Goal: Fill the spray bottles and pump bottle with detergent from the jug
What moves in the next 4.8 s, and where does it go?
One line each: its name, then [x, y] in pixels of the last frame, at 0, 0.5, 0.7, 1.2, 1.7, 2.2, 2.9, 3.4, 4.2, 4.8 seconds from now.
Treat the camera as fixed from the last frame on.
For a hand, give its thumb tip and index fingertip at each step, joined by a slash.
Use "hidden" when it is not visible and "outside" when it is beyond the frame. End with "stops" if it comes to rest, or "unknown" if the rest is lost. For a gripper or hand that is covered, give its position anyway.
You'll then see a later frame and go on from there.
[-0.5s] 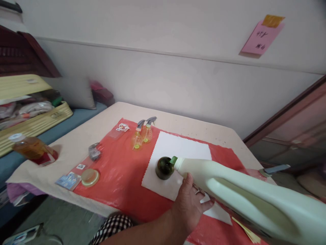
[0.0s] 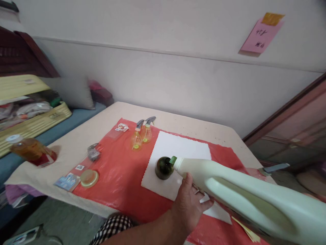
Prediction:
pale green detergent jug: [250, 201] [259, 202] [259, 199] [219, 167] [203, 155] [202, 160] stops
dark green round pump bottle: [164, 168] [164, 168] [164, 168] [164, 168] [164, 168] [166, 165] [161, 163] [180, 190] [192, 198] [193, 197]
black pump head with tube: hidden hidden hidden hidden [218, 175] [212, 173] [252, 174] [279, 201] [219, 192] [215, 188]
left hand: [185, 172]/[199, 173] [188, 171]/[195, 172] [202, 178]/[195, 171] [225, 188]/[205, 163] [203, 169]/[187, 156] [183, 167]/[172, 154] [170, 171]/[161, 155] [190, 206]/[181, 174] [197, 216]/[192, 179] [195, 212]/[191, 178]

